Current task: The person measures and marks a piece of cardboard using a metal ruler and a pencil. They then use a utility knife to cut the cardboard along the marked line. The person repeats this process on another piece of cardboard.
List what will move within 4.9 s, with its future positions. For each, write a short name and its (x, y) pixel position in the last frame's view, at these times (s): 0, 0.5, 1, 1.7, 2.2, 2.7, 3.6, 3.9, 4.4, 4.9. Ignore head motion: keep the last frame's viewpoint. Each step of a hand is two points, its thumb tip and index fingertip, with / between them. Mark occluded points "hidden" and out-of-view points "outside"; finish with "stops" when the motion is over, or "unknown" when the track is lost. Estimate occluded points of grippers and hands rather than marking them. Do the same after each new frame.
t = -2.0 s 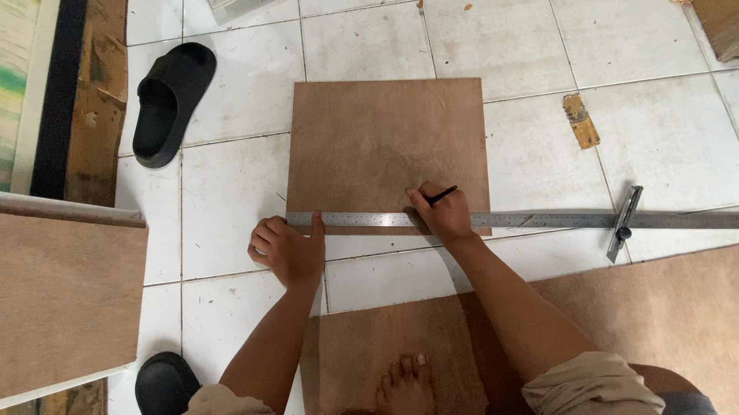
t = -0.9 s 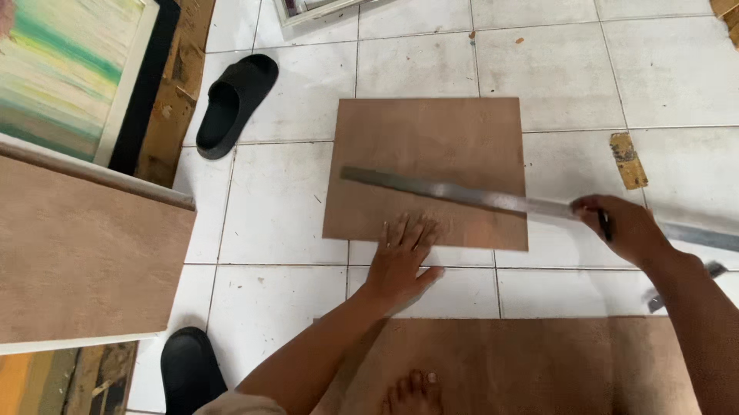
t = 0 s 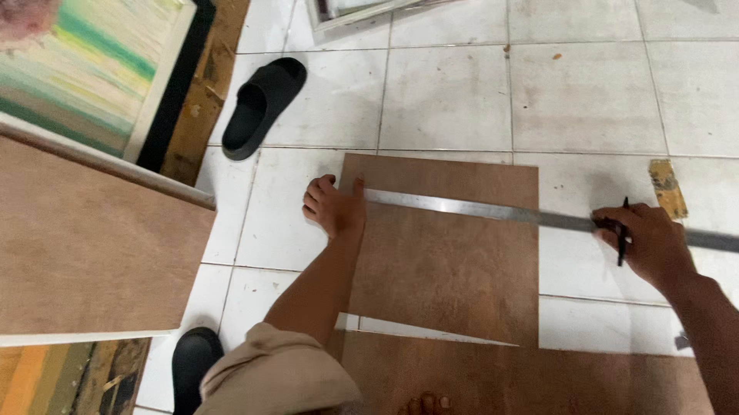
long metal ruler: (543, 219) (578, 215) (559, 202) (560, 200) (561, 200) (562, 200) (576, 201) (577, 184) (441, 173) (463, 205)
black pencil: (624, 232) (617, 241) (577, 224) (502, 172) (493, 172) (492, 174) (634, 217) (621, 198) (452, 219) (483, 280)
brown cardboard sheet: (441, 246) (433, 240) (433, 240) (433, 240) (433, 240) (433, 240) (433, 240) (437, 222) (447, 229) (444, 237)
left hand: (358, 179)/(332, 178) (363, 181)/(340, 181) (350, 179)/(337, 186) (365, 177)/(338, 184) (365, 176)/(337, 184) (365, 176)/(338, 184) (387, 205)/(365, 178) (437, 254)/(427, 208) (450, 263)/(438, 211) (446, 222)/(436, 208)
right hand: (597, 233)/(595, 217) (595, 225)/(614, 215) (566, 209)/(567, 199) (471, 156)/(473, 175) (463, 163)/(468, 170) (466, 164)/(468, 170) (590, 220)/(611, 194) (589, 195)/(606, 189) (445, 204)/(455, 192) (466, 271)/(486, 252)

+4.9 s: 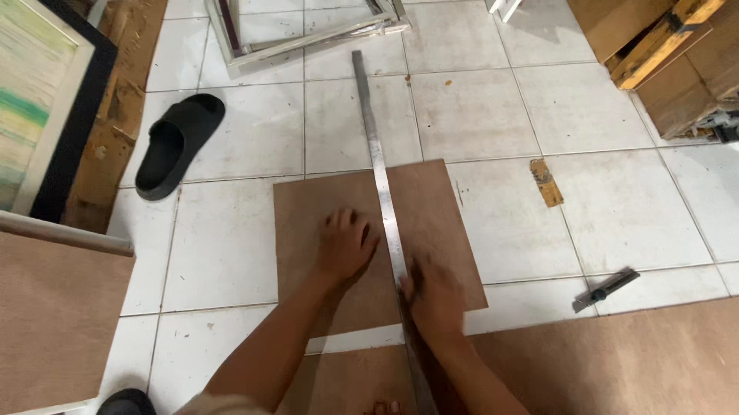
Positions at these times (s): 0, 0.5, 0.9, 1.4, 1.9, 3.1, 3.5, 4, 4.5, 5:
long metal ruler: (388, 217) (384, 223) (386, 225) (387, 230) (388, 240) (386, 229) (388, 228) (389, 237) (390, 237) (388, 225)
black pencil: (415, 282) (411, 342) (424, 353) (424, 354) (421, 357) (421, 357) (422, 358) (460, 294) stops
utility knife: (606, 289) (606, 289) (606, 289) (606, 289) (606, 289) (606, 289) (606, 289) (606, 289) (596, 285) (429, 209)
left hand: (375, 235)/(365, 223) (390, 230)/(380, 198) (385, 227)/(377, 196) (384, 228)/(378, 198) (384, 229)/(378, 199) (386, 229)/(379, 198) (385, 232)/(379, 198) (395, 270)/(381, 199) (403, 273)/(382, 199) (398, 269)/(378, 204)
right hand: (398, 276)/(414, 257) (396, 351)/(399, 308) (401, 352)/(412, 325) (403, 356)/(410, 327) (402, 361)/(407, 332) (402, 360)/(408, 329) (401, 361)/(408, 331) (513, 298)/(496, 266) (593, 299)/(594, 287) (421, 197)/(415, 202)

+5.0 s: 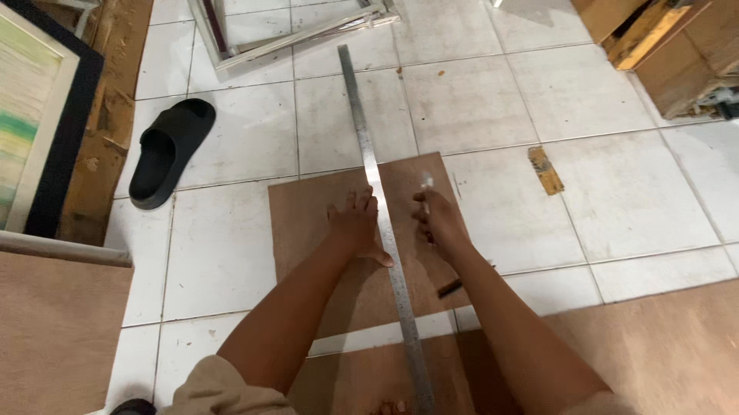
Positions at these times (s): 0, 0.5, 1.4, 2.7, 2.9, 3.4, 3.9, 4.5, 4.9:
long metal ruler: (385, 224) (381, 217) (382, 219) (387, 239) (387, 243) (387, 256) (368, 233) (368, 214) (370, 214)
utility knife: (425, 205) (378, 169) (386, 195) (404, 276) (409, 308) (432, 380) (425, 250) (375, 164) (376, 165)
left hand: (397, 268)/(374, 202) (393, 266)/(374, 202) (397, 266)/(374, 201) (383, 274)/(382, 219) (397, 284)/(378, 222) (391, 291)/(393, 231) (376, 336)/(367, 262) (386, 325)/(377, 262) (389, 322)/(378, 264)
right hand: (417, 193)/(411, 199) (373, 176)/(384, 184) (381, 193)/(388, 209) (399, 270)/(407, 291) (401, 303)/(413, 322) (427, 373)/(430, 349) (418, 249)/(417, 270) (378, 172)/(385, 183) (379, 179)/(383, 188)

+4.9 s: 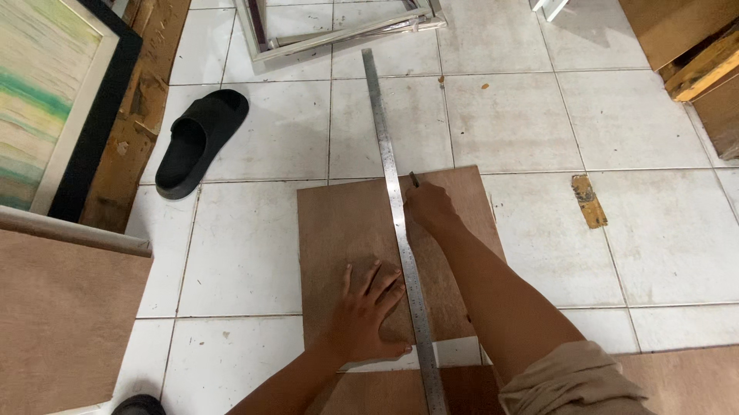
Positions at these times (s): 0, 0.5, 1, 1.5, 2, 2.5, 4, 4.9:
long metal ruler: (401, 231) (402, 234) (409, 255) (411, 272) (408, 261) (404, 255) (400, 240) (401, 252)
utility knife: (415, 181) (414, 192) (434, 268) (449, 363) (464, 296) (521, 285) (415, 195) (430, 290)
left hand: (412, 350)/(405, 286) (412, 350)/(407, 286) (412, 349)/(407, 291) (404, 332)/(407, 297) (417, 352)/(403, 284) (420, 332)/(418, 283) (409, 351)/(407, 293) (406, 346)/(405, 296)
right hand: (412, 193)/(414, 202) (402, 213)/(413, 214) (422, 274)/(432, 296) (440, 379)/(453, 398) (464, 307)/(464, 288) (508, 300)/(516, 305) (414, 204)/(417, 210) (420, 300)/(427, 316)

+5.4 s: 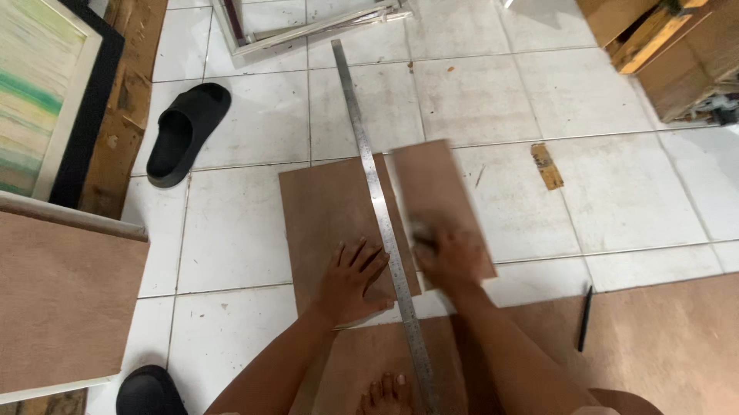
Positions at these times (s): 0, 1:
utility knife: (425, 242) (399, 210)
narrow cardboard offcut: (441, 211) (503, 206)
right hand: (412, 248)/(437, 230) (395, 217)/(403, 225)

